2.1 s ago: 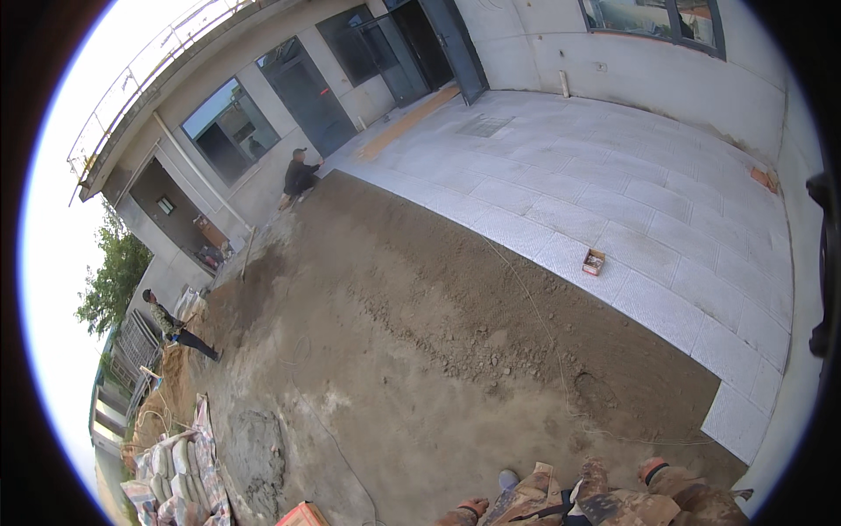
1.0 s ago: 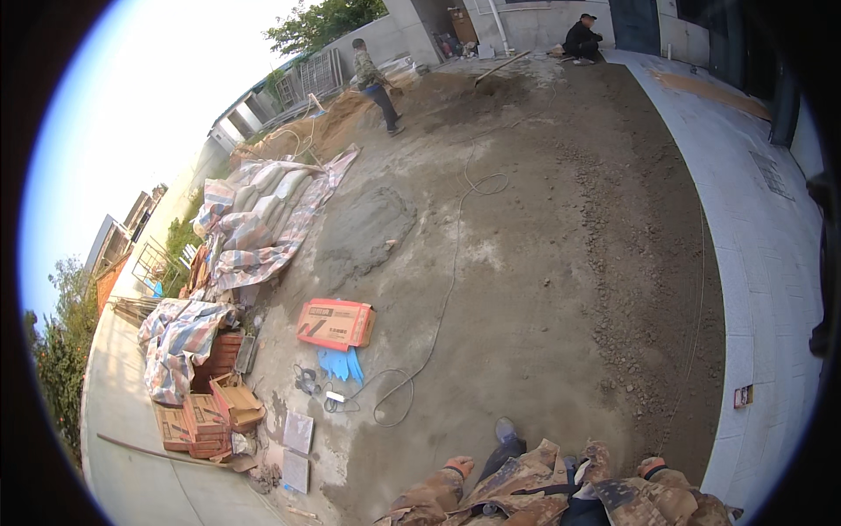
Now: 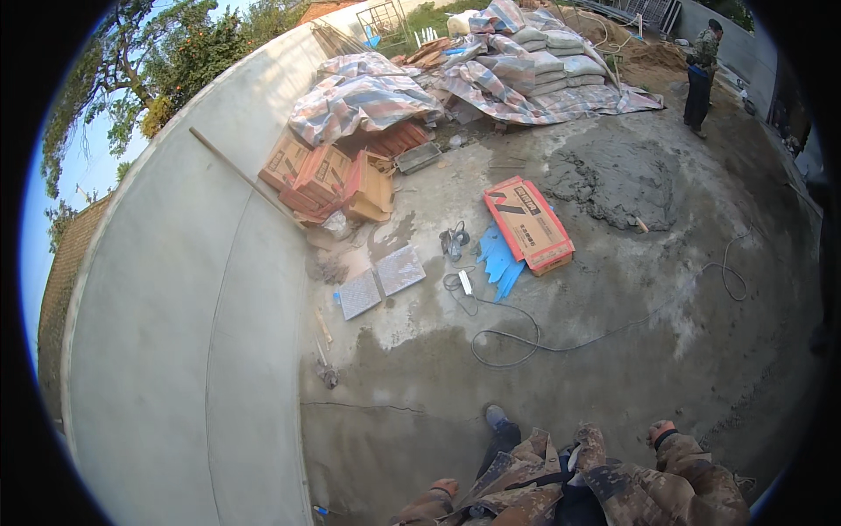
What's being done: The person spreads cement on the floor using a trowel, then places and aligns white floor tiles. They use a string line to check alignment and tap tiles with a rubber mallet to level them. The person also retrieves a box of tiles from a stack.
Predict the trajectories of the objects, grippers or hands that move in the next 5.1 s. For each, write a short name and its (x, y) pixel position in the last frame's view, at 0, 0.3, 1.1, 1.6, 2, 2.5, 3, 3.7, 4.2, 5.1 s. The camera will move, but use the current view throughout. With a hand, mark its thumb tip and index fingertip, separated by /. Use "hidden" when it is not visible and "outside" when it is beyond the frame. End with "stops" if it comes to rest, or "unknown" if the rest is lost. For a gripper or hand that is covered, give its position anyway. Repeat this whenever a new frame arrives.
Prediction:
left hand: (457, 485)/(457, 482) (430, 459)/(431, 459) (394, 415)/(396, 419) (330, 326)/(332, 327) (345, 310)/(347, 311) (342, 267)/(344, 269) (354, 210)/(355, 214) (339, 203)/(340, 207) (297, 189)/(297, 193) (274, 171)/(267, 166)
right hand: (651, 428)/(649, 431) (601, 401)/(600, 406) (499, 280)/(504, 280) (468, 289)/(473, 293) (456, 248)/(463, 251) (464, 228)/(470, 234) (442, 184)/(445, 188) (411, 140)/(413, 141) (366, 150)/(372, 149) (312, 156)/(316, 157)

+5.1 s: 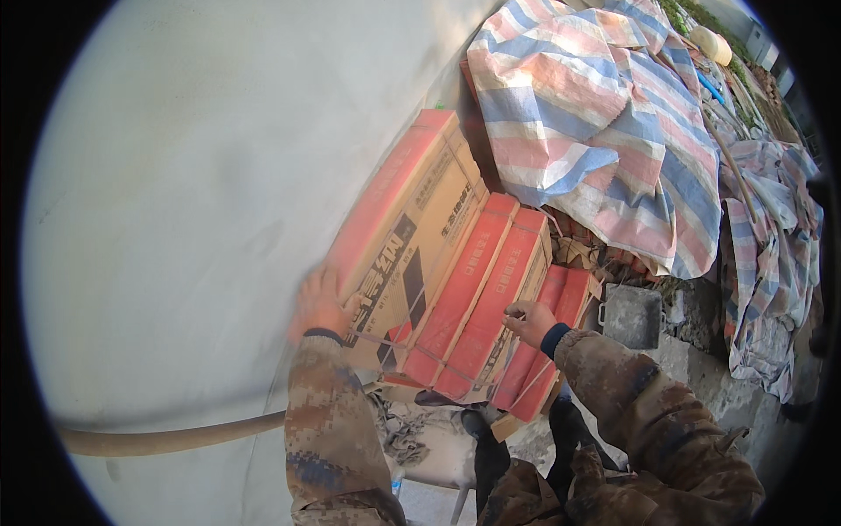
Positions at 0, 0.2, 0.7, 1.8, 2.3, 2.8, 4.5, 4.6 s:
small cutting blade: (514, 313) (435, 255) (407, 230) (408, 239) (410, 238) (418, 241) (421, 230) (422, 230)
long plastic packing strap: (423, 226) (423, 226) (410, 217) (401, 232) (407, 230) (415, 230) (418, 220) (419, 221)
right hand: (505, 319)/(509, 315) (424, 258)/(431, 251) (398, 236)/(406, 238) (402, 237)/(402, 242) (402, 243)/(405, 247) (426, 244)/(425, 237) (421, 237)/(426, 227) (421, 237)/(427, 227)

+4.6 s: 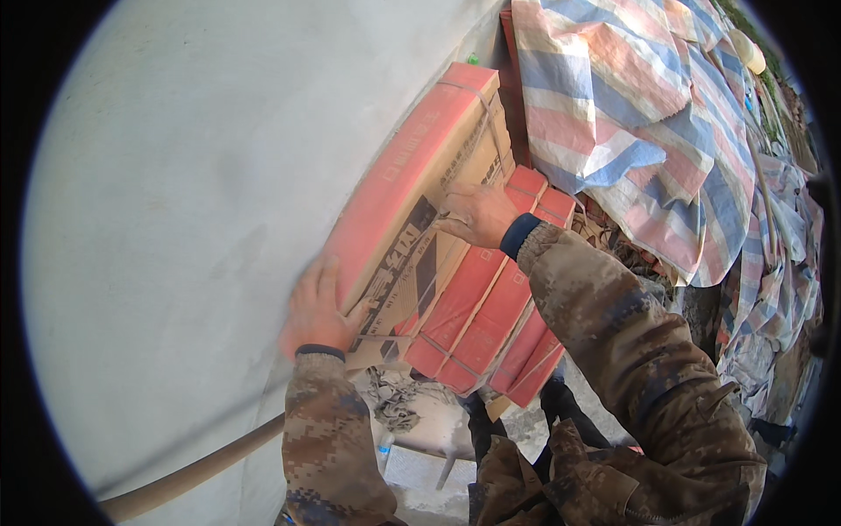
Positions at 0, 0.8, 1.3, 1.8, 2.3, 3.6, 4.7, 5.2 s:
small cutting blade: (443, 217) hidden hidden hidden hidden (458, 258) hidden (425, 329)
long plastic packing strap: (443, 210) (513, 184) hidden hidden hidden hidden hidden hidden
long plastic packing strap: (443, 274) (443, 274) (443, 274) (453, 246) (452, 251) (456, 256) (503, 216) hidden
right hand: (442, 226)/(449, 213) (496, 227)/(514, 226) (453, 256)/(458, 252) (456, 239)/(458, 239) (454, 244)/(457, 244) (456, 264)/(454, 254) (522, 256)/(526, 229) (423, 335)/(418, 319)

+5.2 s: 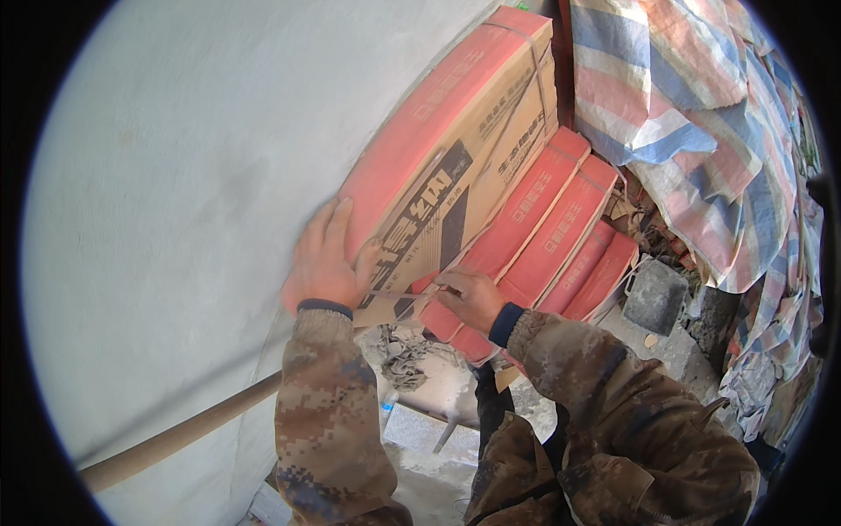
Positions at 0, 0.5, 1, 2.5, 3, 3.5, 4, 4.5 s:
small cutting blade: (445, 289) (406, 295) (406, 300) (409, 297) (406, 298) (410, 310) (538, 190) (539, 93)
right hand: (442, 296)/(439, 278) (389, 303)/(399, 301) (397, 305)/(401, 304) (397, 304)/(397, 303) (407, 305)/(401, 301) (414, 322)/(410, 317) (528, 191)/(527, 187) (536, 95)/(538, 98)

